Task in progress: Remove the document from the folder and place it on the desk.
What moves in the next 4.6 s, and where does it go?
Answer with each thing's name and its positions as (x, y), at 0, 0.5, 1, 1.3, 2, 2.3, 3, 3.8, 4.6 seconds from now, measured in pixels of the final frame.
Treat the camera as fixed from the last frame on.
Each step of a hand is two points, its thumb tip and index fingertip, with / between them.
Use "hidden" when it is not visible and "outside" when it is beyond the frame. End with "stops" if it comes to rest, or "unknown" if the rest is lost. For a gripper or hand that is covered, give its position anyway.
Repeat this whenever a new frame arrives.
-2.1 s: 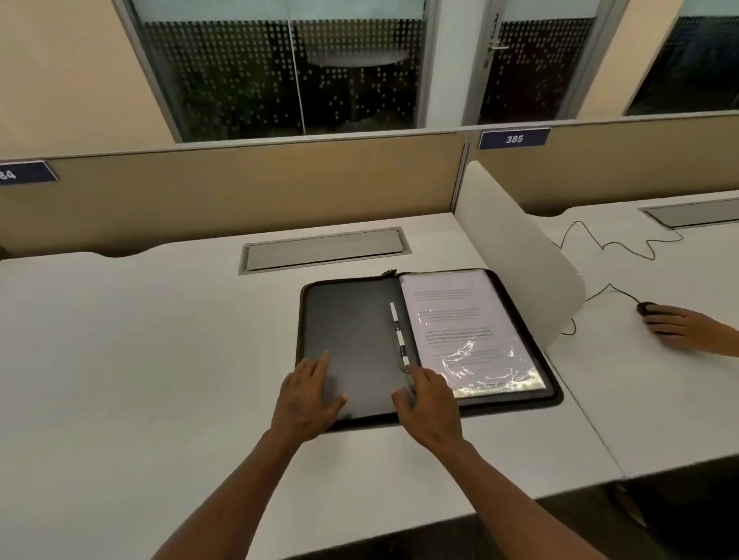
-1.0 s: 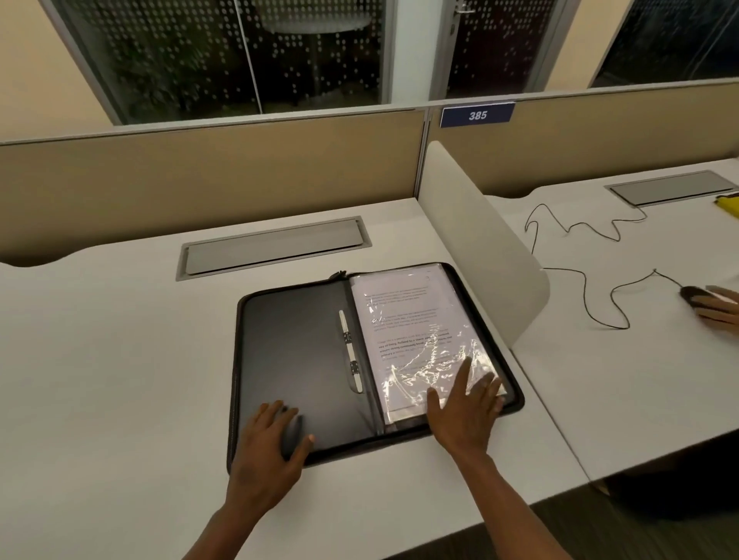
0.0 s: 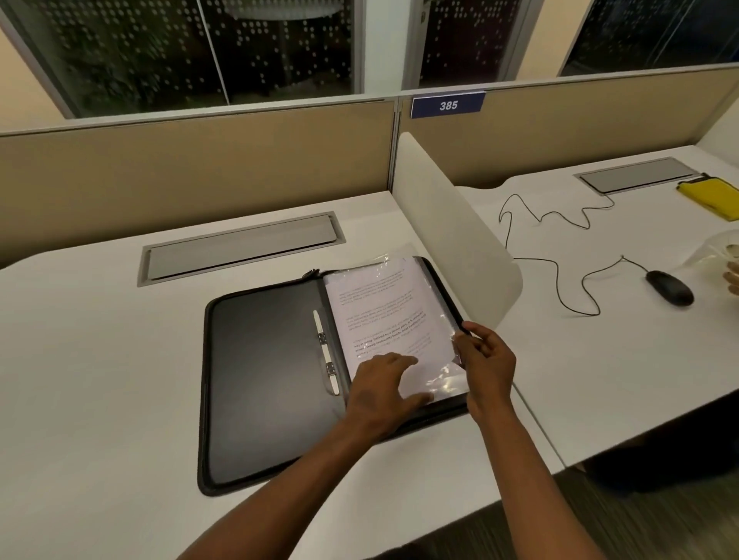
printed paper sheet: (393, 327) (392, 330) (393, 335) (397, 336) (420, 445) (425, 533) outside (109, 450) (130, 452)
left hand: (429, 387)/(416, 356) (421, 382)/(418, 367) (415, 374)/(412, 362) (417, 386)/(421, 365) (379, 454)/(352, 423) (382, 500)/(367, 485) outside/(149, 525) (58, 466)/(39, 445) (87, 478)/(60, 456)
right hand: (457, 337)/(463, 327) (431, 364)/(453, 337) (431, 368)/(457, 347) (444, 380)/(461, 366) (476, 518)/(488, 496) outside outside (181, 455)/(185, 436) (178, 474)/(183, 458)

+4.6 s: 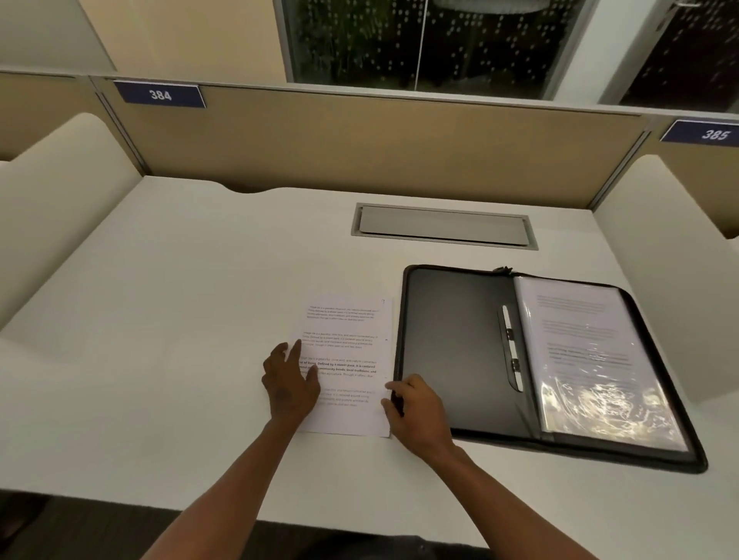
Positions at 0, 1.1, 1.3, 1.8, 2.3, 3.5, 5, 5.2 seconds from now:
printed paper sheet: (591, 356) (591, 356) (591, 356) (591, 356) (591, 356) (600, 351) (665, 513) outside
black zip folder with plastic sleeves: (527, 358) (540, 363) (549, 363) (528, 360) stops
left hand: (313, 371)/(297, 346) (631, 365)/(599, 352) (573, 330)/(534, 311) (447, 352)/(438, 336) (583, 418)/(577, 397) (609, 417)/(617, 405) (600, 490)/(569, 445) (584, 516)/(571, 458)
right hand: (386, 399)/(388, 387) (620, 392)/(636, 369) (552, 403)/(559, 366) (599, 417)/(647, 401) (629, 396)/(683, 371) (664, 405)/(693, 384) outside outside

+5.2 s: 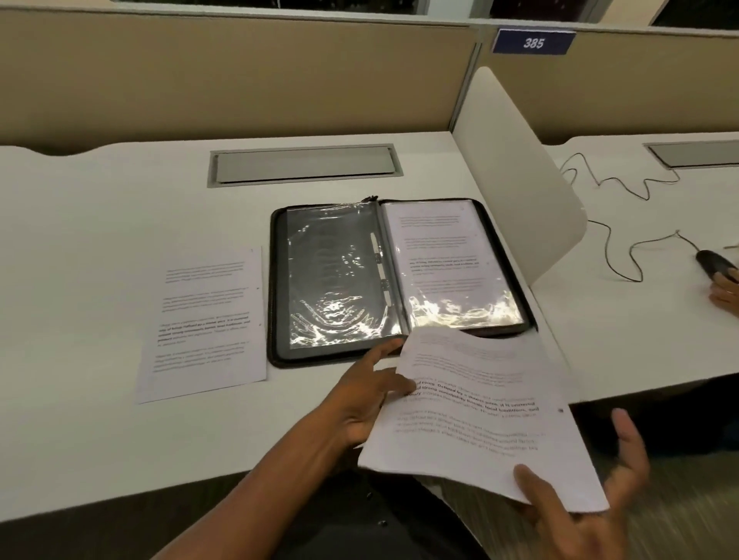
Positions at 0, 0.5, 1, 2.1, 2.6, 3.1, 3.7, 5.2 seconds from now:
printed paper sheet: (479, 416) (266, 339) (212, 331) (217, 325) (205, 326) stops
left hand: (413, 391)/(408, 348) (208, 361)/(195, 325) (168, 356)/(153, 327) (163, 340)/(145, 324) (342, 344)/(337, 317) (444, 341)/(440, 320) (455, 304)/(432, 280) (478, 327)/(467, 285)
right hand: (519, 462)/(569, 407) (324, 375)/(313, 364) (252, 344)/(255, 334) (255, 348)/(262, 320) (402, 306)/(419, 284) (454, 310)/(476, 283) (471, 257)/(470, 239) (463, 281)/(474, 263)

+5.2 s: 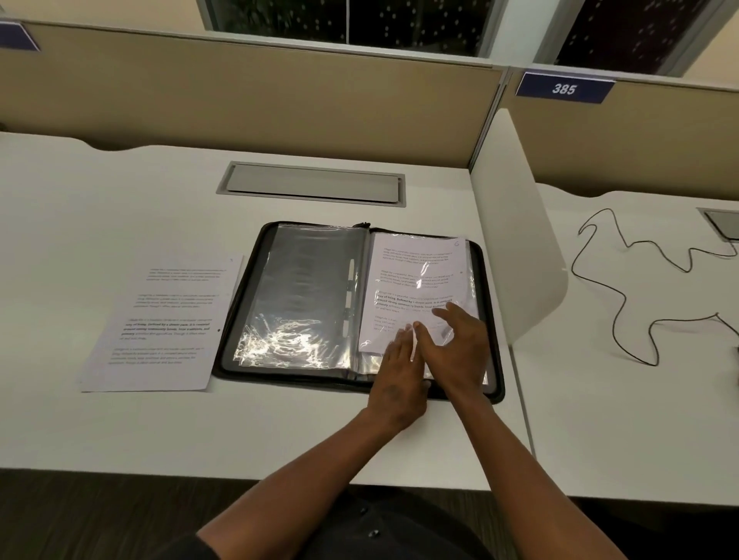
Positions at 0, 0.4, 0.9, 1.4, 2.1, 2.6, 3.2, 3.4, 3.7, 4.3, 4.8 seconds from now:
printed paper sheet: (416, 296) (418, 305) (423, 308) (424, 361) (367, 450) (215, 369) (153, 324) (155, 324) (161, 326) stops
left hand: (432, 379)/(427, 331) (420, 395)/(427, 376) (422, 390)/(431, 379) (404, 428)/(414, 418) (318, 397)/(319, 386) (195, 361)/(219, 365) (101, 310)/(91, 305) (107, 311)/(99, 302) (114, 318)/(108, 310) (124, 323)/(115, 309) (297, 343)/(296, 327)
right hand: (416, 326)/(434, 309) (434, 329)/(460, 312) (462, 364)/(497, 352) (454, 419)/(486, 383) (403, 437)/(398, 394) (202, 345)/(189, 323) (203, 319)/(204, 306) (202, 321)/(209, 302) (200, 331)/(214, 307) (264, 329)/(273, 311) (405, 359)/(440, 353)

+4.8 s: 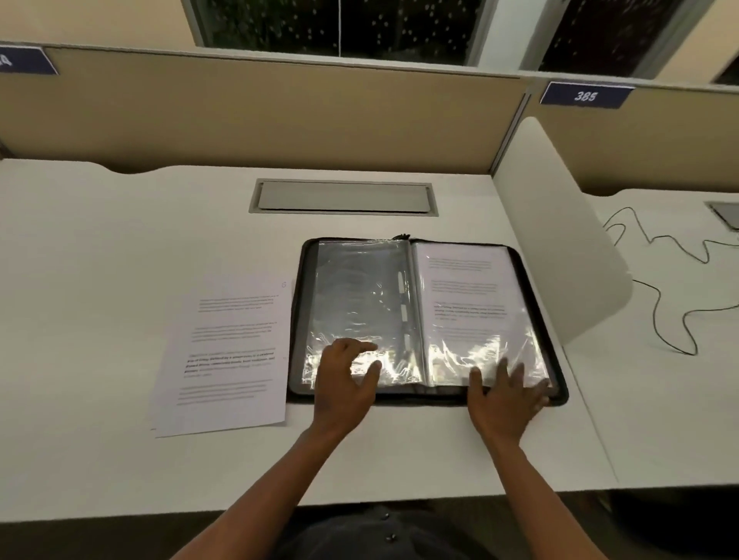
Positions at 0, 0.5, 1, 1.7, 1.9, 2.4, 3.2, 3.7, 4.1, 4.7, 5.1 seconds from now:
printed paper sheet: (477, 309) (477, 309) (477, 309) (475, 311) (478, 310) (482, 304) (485, 312) (491, 345) (533, 417) (539, 426) (353, 361)
left hand: (382, 363)/(380, 347) (366, 317)/(341, 289) (355, 339)/(337, 308) (474, 374)/(470, 360) (508, 380)/(492, 370) (534, 398)/(529, 358) (531, 356)/(510, 334) (528, 395)/(532, 368) (604, 487)/(613, 462) (467, 387)/(456, 388) (296, 361)/(294, 345)
right hand: (475, 369)/(505, 360) (380, 392)/(382, 343) (482, 380)/(512, 352) (529, 345)/(549, 322) (533, 341)/(549, 325) (533, 327)/(540, 325) (533, 333)/(540, 318) (563, 349)/(557, 347) (575, 364)/(558, 373) (556, 374)/(545, 308) (386, 304)/(401, 267)

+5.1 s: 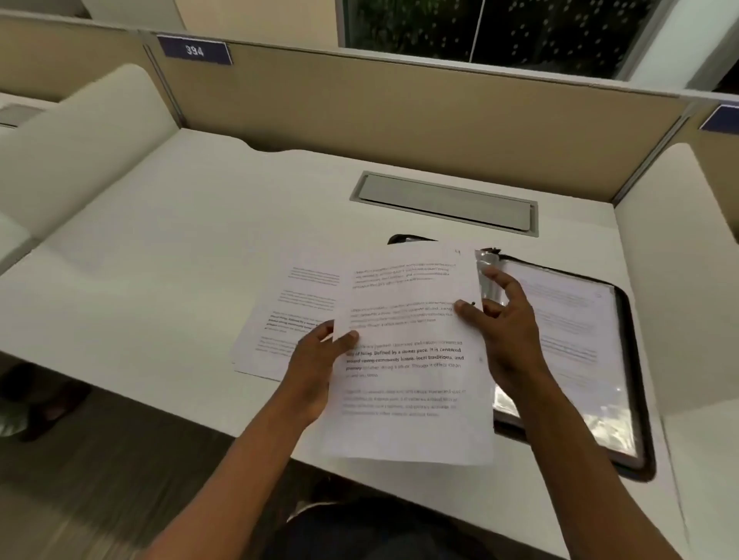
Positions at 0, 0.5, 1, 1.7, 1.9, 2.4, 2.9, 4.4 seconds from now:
printed paper sheet: (410, 352) (309, 316) (302, 323) stops
black zip folder with plastic sleeves: (514, 341) (514, 341) (514, 341) (514, 341) (494, 337) stops
left hand: (358, 337)/(359, 323) (274, 299)/(263, 287) (265, 305)/(254, 289) (457, 350)/(454, 336) (516, 330)/(498, 314) (406, 311)/(404, 295) (403, 338)/(404, 308) (582, 430)/(581, 392)
right hand: (456, 306)/(481, 273) (356, 317)/(363, 296) (349, 318)/(355, 313) (538, 388)/(575, 384) (488, 370)/(521, 342) (479, 386)/(489, 370) (556, 421)/(611, 407) (617, 383)/(655, 377)

